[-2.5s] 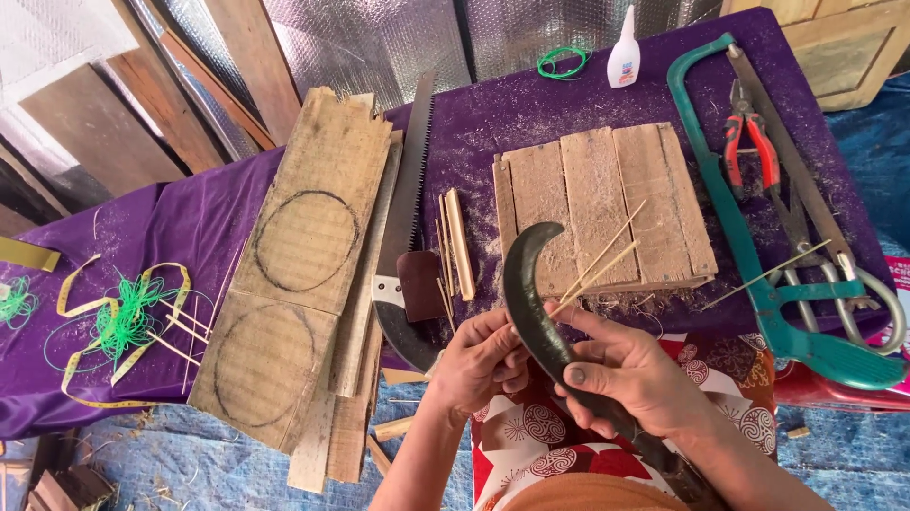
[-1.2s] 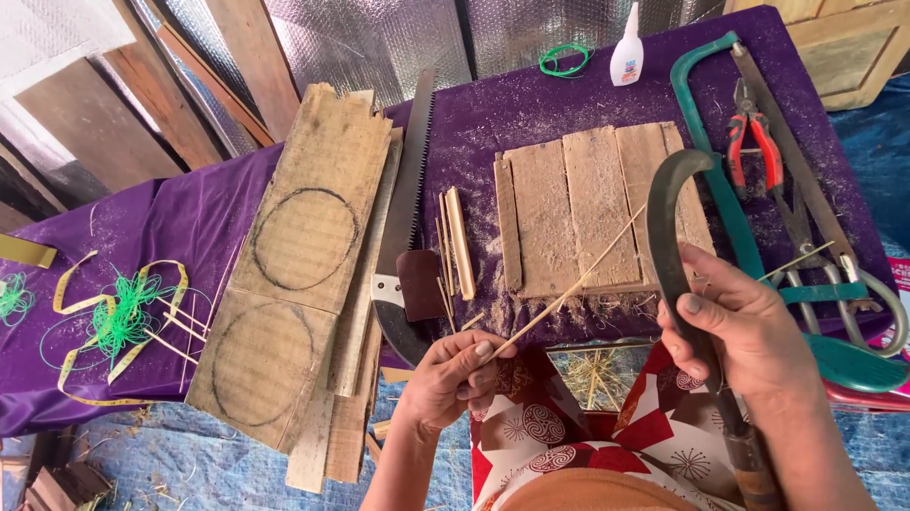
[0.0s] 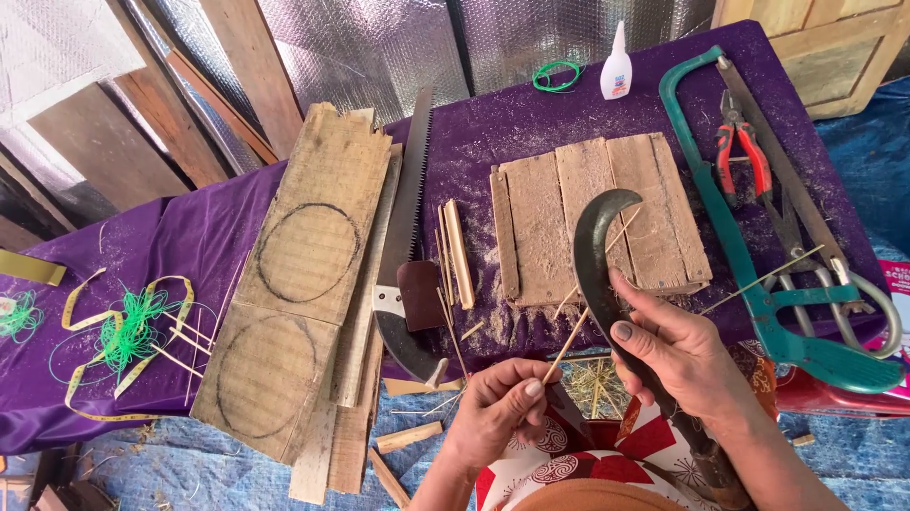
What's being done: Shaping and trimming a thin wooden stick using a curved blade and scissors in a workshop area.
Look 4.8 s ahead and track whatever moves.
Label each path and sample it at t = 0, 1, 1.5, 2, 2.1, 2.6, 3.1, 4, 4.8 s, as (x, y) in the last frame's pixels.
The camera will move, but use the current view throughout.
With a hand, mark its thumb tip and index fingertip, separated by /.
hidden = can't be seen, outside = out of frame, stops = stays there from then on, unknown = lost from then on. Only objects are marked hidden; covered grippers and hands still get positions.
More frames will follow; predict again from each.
curved sickle with long wooden handle: (677, 419) (613, 362) (492, 284) (405, 246) (407, 259) (434, 310) (433, 307) (456, 279) (456, 279)
thin wooden stick: (567, 343) (683, 421) hidden hidden hidden hidden hidden (499, 374) (763, 319)
left hand: (539, 383)/(557, 374) (691, 466)/(709, 427) (478, 255)/(495, 261) (402, 198)/(393, 216) (407, 204)/(399, 219) (461, 256)/(439, 265) (456, 259)/(443, 264) (474, 413)/(477, 393) (797, 340)/(778, 371)
right hand: (620, 335)/(609, 274) (554, 242)/(543, 156) (700, 251)/(690, 209) (691, 387)/(693, 358) (677, 402)/(673, 369) (628, 428)/(618, 401) (611, 442)/(604, 413) (898, 367)/(898, 336) outside/(868, 342)

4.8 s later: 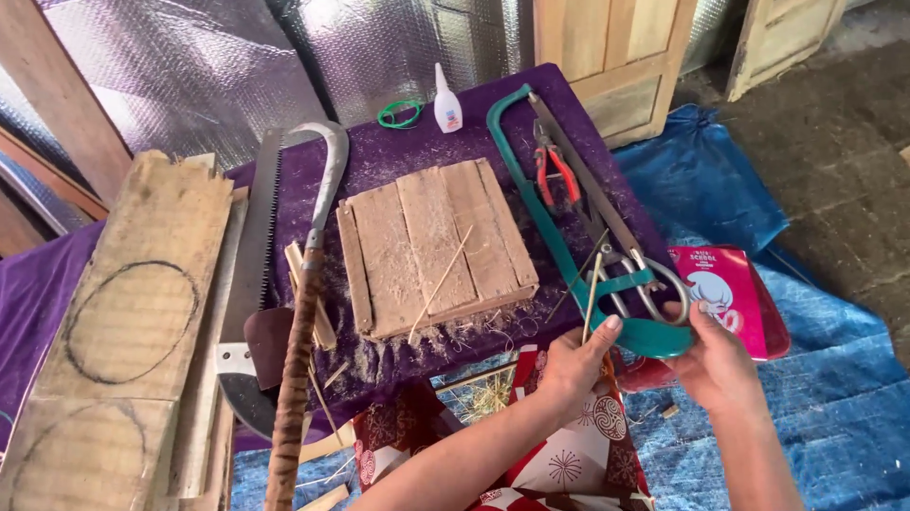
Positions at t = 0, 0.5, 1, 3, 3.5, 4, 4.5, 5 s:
thin wooden stick: (590, 305) (583, 288) (604, 297) (429, 311) (440, 300) (443, 282) (470, 281) (500, 278)
large metal scissors: (604, 244) (604, 244) (616, 258) (422, 314) (425, 306) (428, 293) (453, 281) (477, 288)
left hand: (613, 319)/(610, 348) (607, 307)/(604, 336) (616, 321)/(598, 354) (471, 373)/(472, 353) (475, 357)/(478, 338) (467, 340)/(468, 336) (478, 350)/(476, 342) (471, 318)/(501, 325)
right hand: (701, 305)/(674, 312) (683, 304)/(657, 304) (709, 314)/(689, 325) unknown

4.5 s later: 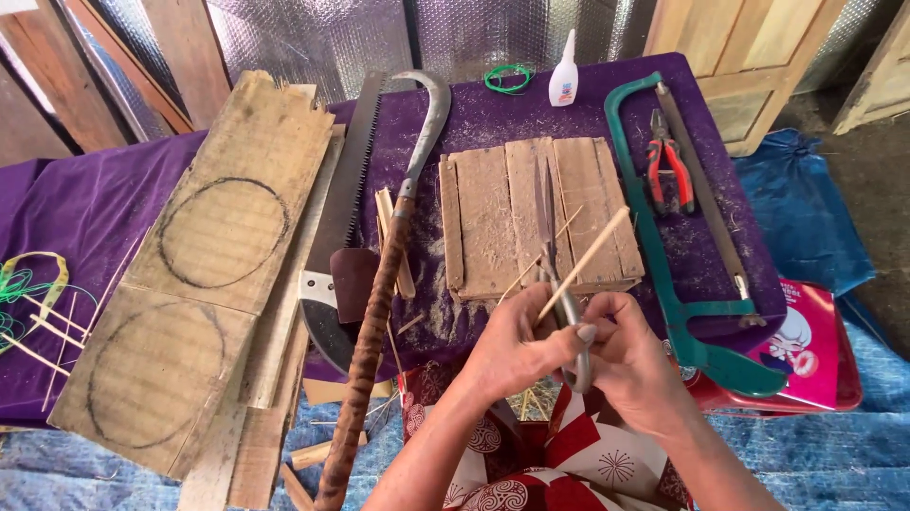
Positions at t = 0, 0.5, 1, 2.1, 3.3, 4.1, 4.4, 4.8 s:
thin wooden stick: (583, 264) (610, 268) (470, 234) (477, 299) (476, 301) (473, 305) stops
large metal scissors: (550, 263) (572, 274) (614, 314) (584, 331) (580, 328) (574, 329) stops
left hand: (583, 335)/(573, 327) (580, 301)/(593, 316) (478, 260)/(491, 254) (513, 294)/(499, 291) (514, 293)/(500, 293) (517, 295)/(498, 298) (519, 297)/(499, 297) (524, 301)/(504, 300)
right hand: (574, 359)/(587, 316) (561, 356)/(575, 266) (590, 350)/(587, 308) (582, 371)/(563, 323) (552, 351)/(555, 332) (549, 345)/(544, 329) (543, 344)/(544, 338) (541, 348)/(540, 342)

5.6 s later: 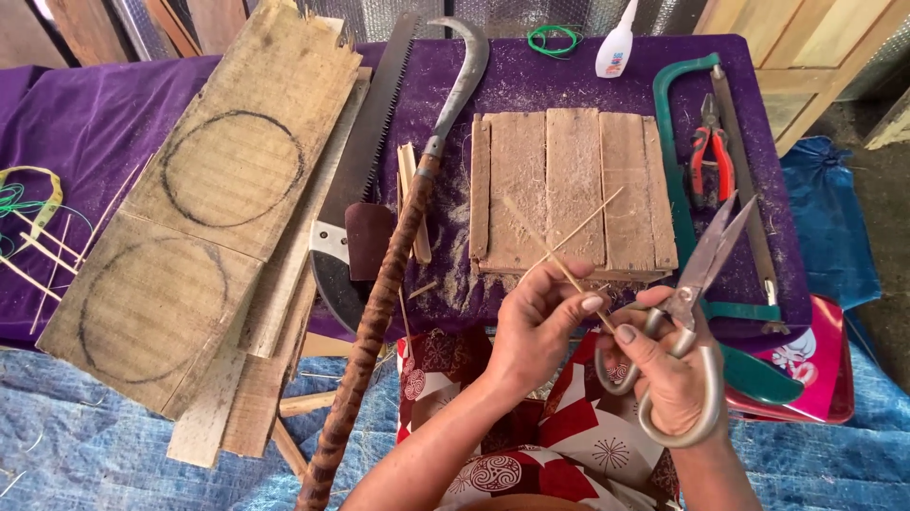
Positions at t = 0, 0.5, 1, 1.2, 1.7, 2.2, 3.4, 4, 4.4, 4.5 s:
thin wooden stick: (559, 264) (575, 304) (571, 298) (564, 274) (542, 308) (541, 308) (529, 313) stops
large metal scissors: (684, 302) (670, 336) (645, 334) (643, 338) (643, 353) (640, 347) (630, 339) (628, 338) stops
left hand: (593, 302)/(592, 265) (470, 216)/(483, 214) (555, 274)/(566, 253) (567, 287)/(575, 256) (588, 306)/(601, 293) (584, 312)/(604, 293) (572, 311)/(587, 295) stops
right hand: (624, 338)/(641, 300) (621, 373)/(630, 330) (600, 371)/(607, 335) (632, 371)/(612, 321) (633, 392)/(615, 320) (616, 383)/(615, 318) (604, 390)/(608, 319) (601, 386)/(605, 320) (598, 375)/(602, 324) (598, 370)/(603, 329)

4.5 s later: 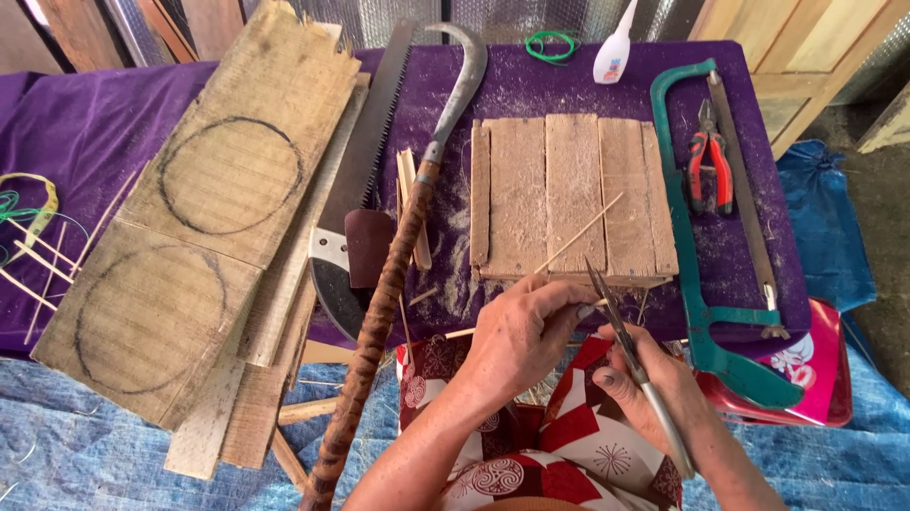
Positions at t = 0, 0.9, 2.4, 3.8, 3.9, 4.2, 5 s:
thin wooden stick: (526, 318) (544, 301) (579, 282) (623, 250) (633, 242) (622, 248) (605, 301)
large metal scissors: (624, 338) (682, 330) (684, 332) (720, 332) (729, 317) (717, 311) (709, 317)
left hand: (574, 313)/(587, 303) (535, 251)/(549, 243) (551, 252)/(554, 252) (626, 345)/(624, 349) (632, 387)/(630, 390) (597, 310)/(603, 296) (575, 301)/(576, 308)
right hand: (598, 374)/(603, 333) (638, 352)/(644, 317) (617, 355)/(650, 315) (647, 328)/(702, 303) (654, 320)/(701, 293) (648, 339)/(669, 298) (638, 349)/(657, 308)

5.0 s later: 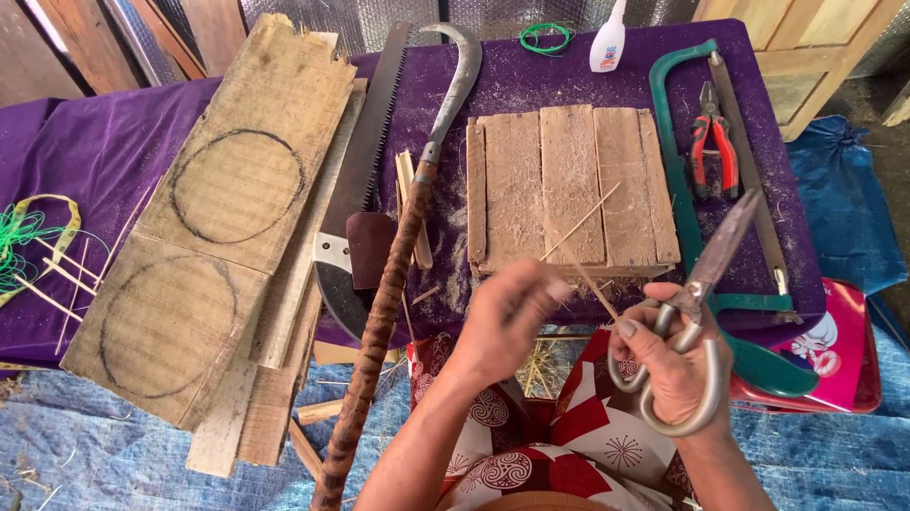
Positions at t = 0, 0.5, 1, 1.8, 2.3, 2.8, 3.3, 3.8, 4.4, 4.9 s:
curved sickle with long wooden handle: (408, 230) (408, 230) (408, 230) (408, 230) (408, 230) (408, 230) (408, 230) (408, 230) (410, 247) (386, 228)
thin wooden stick: (591, 287) (578, 297) (353, 250) (392, 181) stops
large metal scissors: (691, 298) (680, 295) (747, 272) outside outside (778, 232) (741, 225) (731, 213) stops
teal hacksaw: (684, 227) (684, 227) (684, 227) (684, 227) (676, 221) (705, 221) (687, 229) (666, 223) stops
left hand: (561, 288)/(563, 295) (568, 301)/(563, 258) (345, 313)/(336, 277) (526, 252)/(524, 264) (724, 318)/(720, 332) (763, 322)/(764, 332) (734, 325)/(731, 339) (694, 341)/(686, 343) (417, 321)/(377, 307) (384, 341)/(367, 316)
right hand: (629, 333)/(648, 291) (608, 327)/(623, 290) (685, 306)/(708, 261) (853, 339)/(907, 308) (849, 363)/(885, 340) (760, 273)/(772, 270) (767, 276)/(773, 255) unknown

